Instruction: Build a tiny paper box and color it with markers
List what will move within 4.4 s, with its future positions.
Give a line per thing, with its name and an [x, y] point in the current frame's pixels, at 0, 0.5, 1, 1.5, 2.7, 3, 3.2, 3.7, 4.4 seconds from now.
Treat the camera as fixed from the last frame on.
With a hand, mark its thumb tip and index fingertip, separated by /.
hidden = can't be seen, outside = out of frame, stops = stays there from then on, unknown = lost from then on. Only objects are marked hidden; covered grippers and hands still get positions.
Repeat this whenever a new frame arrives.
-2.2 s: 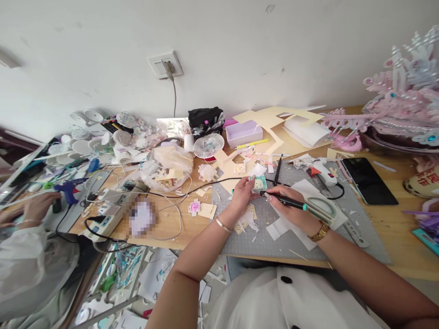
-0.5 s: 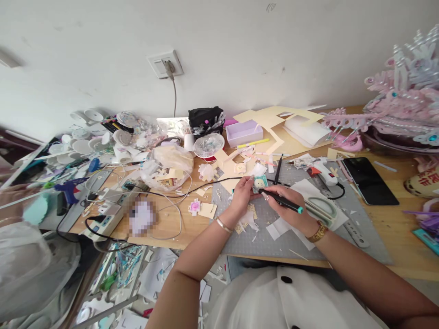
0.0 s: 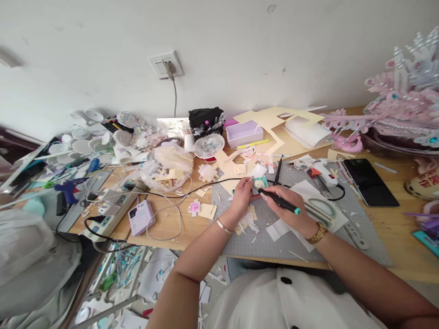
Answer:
black marker with teal end: [280, 200] [283, 203] [285, 202] [286, 202] [291, 202] [288, 202] [287, 203] [285, 203] [294, 203]
right hand: [266, 197]/[262, 192] [267, 198]/[263, 197] [269, 198]/[265, 196] [271, 197]/[267, 197] [274, 195]/[270, 196] [272, 196]/[268, 196] [271, 196]/[267, 196] [269, 197]/[265, 196] [277, 195]/[274, 197]

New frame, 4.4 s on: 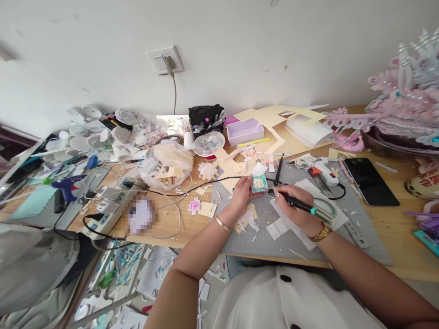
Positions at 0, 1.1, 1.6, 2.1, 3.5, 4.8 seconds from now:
tiny teal paper box: [259, 184] [259, 184] [258, 185] [259, 185] [258, 186] [271, 203]
black marker with teal end: [295, 202] [295, 202] [299, 204] [298, 201] [299, 198] [300, 182]
left hand: [253, 176]/[254, 181] [253, 176]/[255, 180] [253, 176]/[255, 180] [252, 177]/[255, 180] [253, 175]/[255, 180] [270, 217]/[275, 196]

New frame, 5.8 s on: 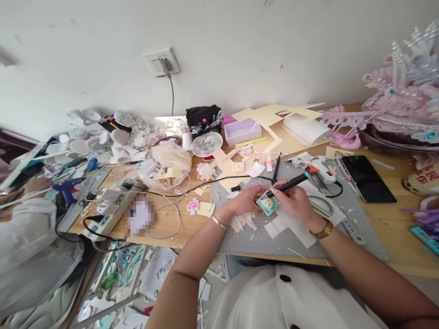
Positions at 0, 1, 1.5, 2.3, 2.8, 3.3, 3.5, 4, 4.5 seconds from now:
tiny teal paper box: [268, 203] [266, 199] [263, 196] stops
black marker with teal end: [291, 184] [301, 177] [297, 178] [315, 174] [306, 179] [302, 179] [300, 178] stops
black marker cap: [235, 188] [235, 188] [235, 188] [235, 188] [235, 188] [246, 179] [258, 176] [262, 178] [271, 182]
left hand: [265, 216]/[272, 194] [266, 214]/[268, 192] [264, 211]/[268, 188] [257, 208]/[258, 190] [220, 174]/[220, 174] [245, 182]/[245, 180] [256, 179]/[257, 175] [261, 182]/[265, 177] [266, 184]/[269, 179]
right hand: [274, 187]/[274, 188] [282, 179]/[286, 182] [282, 180]/[285, 183] [297, 169]/[297, 168] [295, 171]/[296, 174] [291, 174]/[289, 175] [292, 174]/[289, 175] [292, 174]/[289, 178] [288, 178]/[287, 183]

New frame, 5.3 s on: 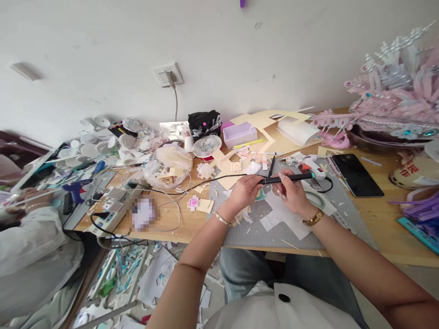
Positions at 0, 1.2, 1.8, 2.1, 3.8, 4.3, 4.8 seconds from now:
black marker with teal end: [288, 178] [210, 126] [214, 121] stops
scissors with pale green handles: [312, 196] [312, 196] [312, 196] [312, 196] hidden [307, 196] [321, 179]
cream cardstock sheet with cutouts: [228, 164] [228, 164] [228, 164] [228, 164] [228, 164] [225, 158] [220, 150]
left hand: [261, 183]/[266, 180] [199, 127]/[202, 127] [215, 122]/[220, 127] [214, 126]/[217, 124] [210, 164]/[205, 166] unknown
right hand: [278, 173]/[281, 181] [288, 170]/[287, 168] [289, 170]/[289, 167] [300, 173]/[299, 168] unknown

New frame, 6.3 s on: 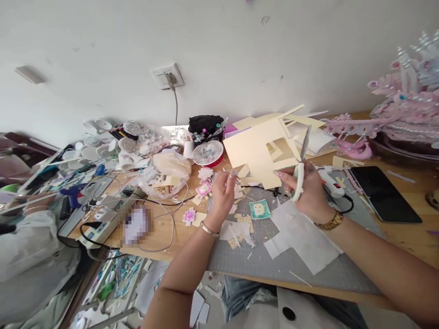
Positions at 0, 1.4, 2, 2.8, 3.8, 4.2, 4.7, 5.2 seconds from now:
scissors with pale green handles: [300, 170] [288, 172] [296, 174] [302, 191] [287, 196] [302, 200] [319, 199] hidden
cream cardstock sheet with cutouts: [257, 152] [242, 153] [227, 152] [236, 153] [264, 161] [270, 168] [269, 165] [238, 153]
left hand: [230, 172]/[234, 179] [246, 176]/[247, 172] [235, 170]/[235, 170] [248, 181]/[247, 176] [269, 202]/[272, 201] [267, 202]/[267, 200] [269, 198]/[270, 197] [250, 178]/[249, 184]
right hand: [277, 172]/[297, 170] [272, 175]/[283, 175] [285, 175]/[285, 175] [283, 199]/[289, 193] [276, 190]/[276, 193] [281, 194]/[269, 188] [293, 188]/[283, 181] unknown

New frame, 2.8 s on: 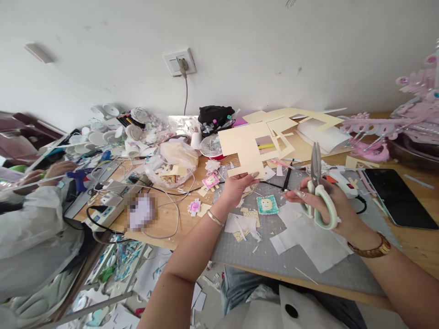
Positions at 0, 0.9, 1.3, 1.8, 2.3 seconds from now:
scissors with pale green handles: [318, 187] [300, 192] [317, 197] [335, 197] hidden
cream cardstock sheet with cutouts: [247, 146] [278, 156] [284, 163] [283, 160] [250, 145]
left hand: [259, 175]/[256, 170] [282, 197]/[283, 197] [280, 197]/[278, 195] [282, 193]/[281, 192] [262, 172]/[259, 178]
right hand: [297, 194]/[302, 189] [289, 185]/[288, 188] [295, 190]/[281, 183] [307, 184]/[297, 177] unknown

